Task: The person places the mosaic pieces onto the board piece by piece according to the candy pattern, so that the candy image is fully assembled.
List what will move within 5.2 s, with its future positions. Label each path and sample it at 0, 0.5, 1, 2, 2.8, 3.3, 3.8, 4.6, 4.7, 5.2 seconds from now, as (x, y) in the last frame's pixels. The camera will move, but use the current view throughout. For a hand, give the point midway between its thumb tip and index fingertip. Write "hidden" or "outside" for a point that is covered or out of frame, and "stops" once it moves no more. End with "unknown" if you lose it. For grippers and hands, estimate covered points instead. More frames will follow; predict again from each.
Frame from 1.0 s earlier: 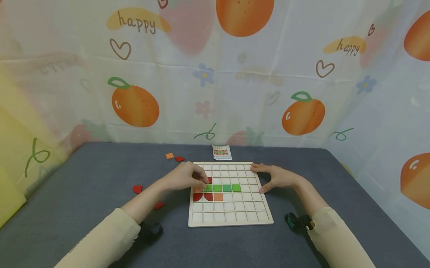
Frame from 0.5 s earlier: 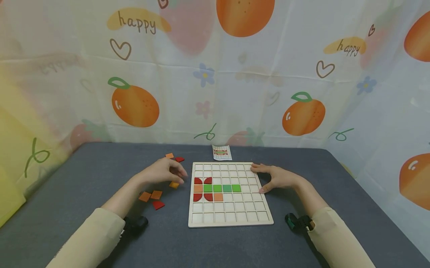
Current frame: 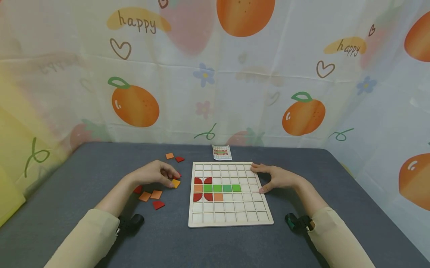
yellow-orange square tile: (175, 183) (175, 183) (174, 182) (185, 178) (219, 186) (228, 195) stops
left hand: (173, 182) (173, 184) (171, 184) (184, 176) (216, 184) (225, 191) (226, 194) (221, 191) (220, 189) (194, 180)

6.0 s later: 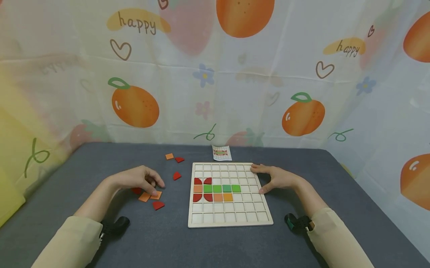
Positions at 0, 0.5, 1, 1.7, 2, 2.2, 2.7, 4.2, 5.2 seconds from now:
orange square tile: (156, 195) (156, 195) (157, 193) (157, 191) (165, 183) (176, 178) (206, 177) (217, 181) (216, 181)
left hand: (157, 190) (156, 194) (155, 194) (157, 189) (164, 181) (175, 178) (204, 175) (215, 180) (193, 174)

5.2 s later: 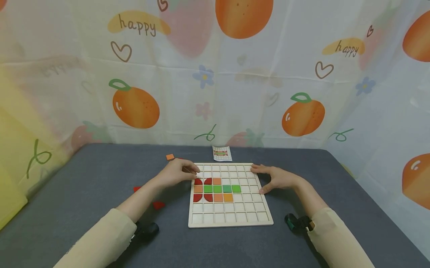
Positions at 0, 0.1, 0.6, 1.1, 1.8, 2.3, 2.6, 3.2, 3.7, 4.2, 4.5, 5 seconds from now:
orange square tile: (145, 197) (145, 197) (145, 197) (145, 197) (146, 197) (147, 196) (148, 194) (156, 188) (170, 183) (195, 181) (212, 179) (225, 178)
left hand: (194, 174) (190, 174) (170, 181) (151, 189) (145, 198) (144, 197) (145, 196) (156, 188) (170, 184) (193, 178) (209, 178) (222, 176)

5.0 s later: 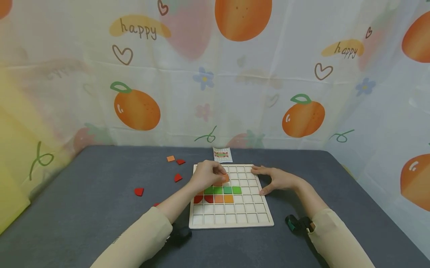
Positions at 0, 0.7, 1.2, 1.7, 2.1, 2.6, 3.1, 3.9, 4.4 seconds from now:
left hand: (222, 177) (224, 180) (224, 180) (224, 178) (216, 172) (193, 167) (178, 173) (175, 178) (179, 176)

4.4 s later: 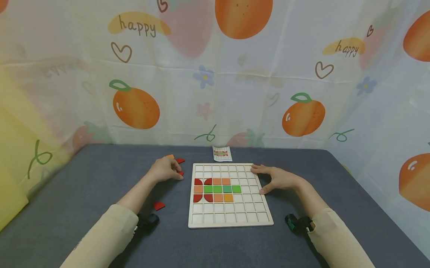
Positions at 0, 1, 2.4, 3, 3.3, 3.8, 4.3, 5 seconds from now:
red quarter-circle tile: (181, 173) (196, 171) (233, 181) stops
left hand: (179, 175) (195, 171) (230, 177) (231, 179) (232, 180) (230, 174) (211, 168) (168, 195)

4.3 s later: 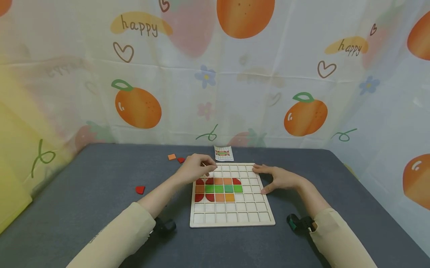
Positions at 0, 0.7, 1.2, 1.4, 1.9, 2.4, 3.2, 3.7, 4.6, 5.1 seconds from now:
red quarter-circle tile: (161, 205) (161, 205) (161, 205) (161, 205) (162, 205) (162, 203) (171, 196) (188, 187) (227, 187) (241, 196)
left hand: (213, 168) (169, 194) (159, 201) (159, 202) (159, 204) (158, 204) (170, 195) (186, 189) (224, 187) (239, 192)

